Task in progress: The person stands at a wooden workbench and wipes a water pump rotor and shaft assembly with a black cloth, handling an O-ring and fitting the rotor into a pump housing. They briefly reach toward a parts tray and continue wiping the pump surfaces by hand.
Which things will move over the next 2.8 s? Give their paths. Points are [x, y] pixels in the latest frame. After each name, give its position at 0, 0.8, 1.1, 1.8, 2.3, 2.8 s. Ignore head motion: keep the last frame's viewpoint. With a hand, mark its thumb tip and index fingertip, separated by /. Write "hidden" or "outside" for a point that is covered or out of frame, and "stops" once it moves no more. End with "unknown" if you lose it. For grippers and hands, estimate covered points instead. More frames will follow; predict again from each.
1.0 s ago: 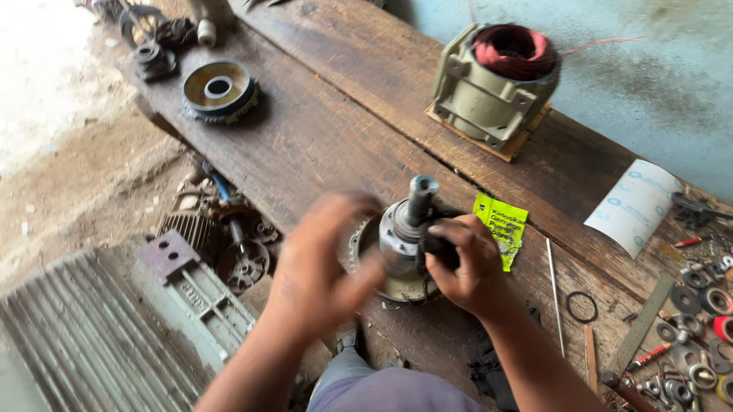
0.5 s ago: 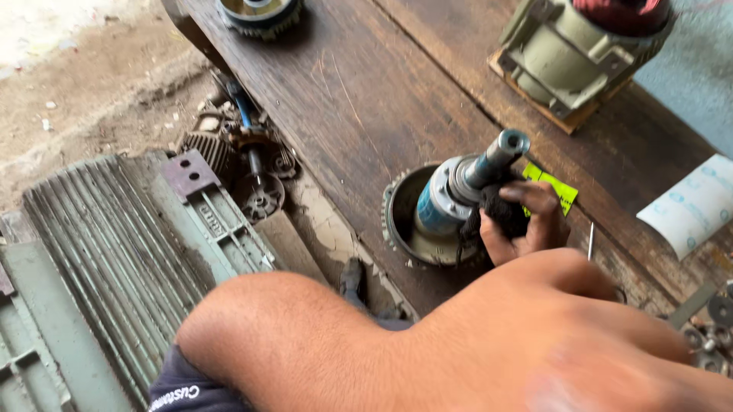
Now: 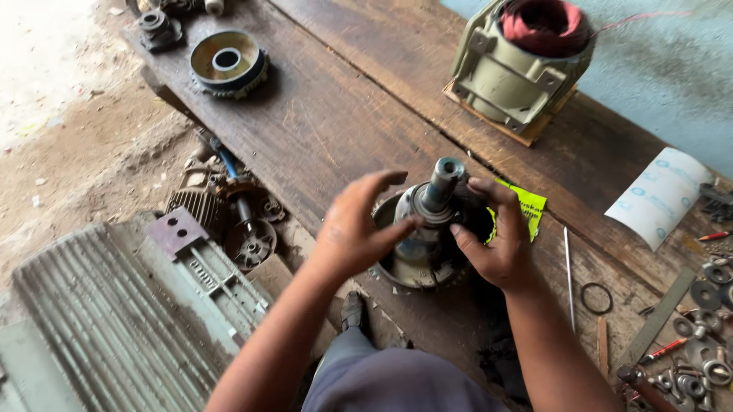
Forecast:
black wiping cloth: [470, 217] [464, 215] [467, 212] [477, 234] [476, 235] [483, 229]
metal pump rotor and shaft assembly: [426, 217] [427, 215] [427, 212] [439, 227] [438, 225] [439, 221]
left hand: [427, 222]/[409, 174] [423, 234]/[428, 178] [414, 226]/[428, 171] [422, 219]/[432, 201] [428, 205]/[430, 184] [429, 212]/[427, 166]
right hand: [457, 226]/[478, 185] [450, 233]/[466, 179] [451, 240]/[471, 185] [471, 263]/[484, 194] [463, 256]/[487, 198] [460, 259]/[491, 175]

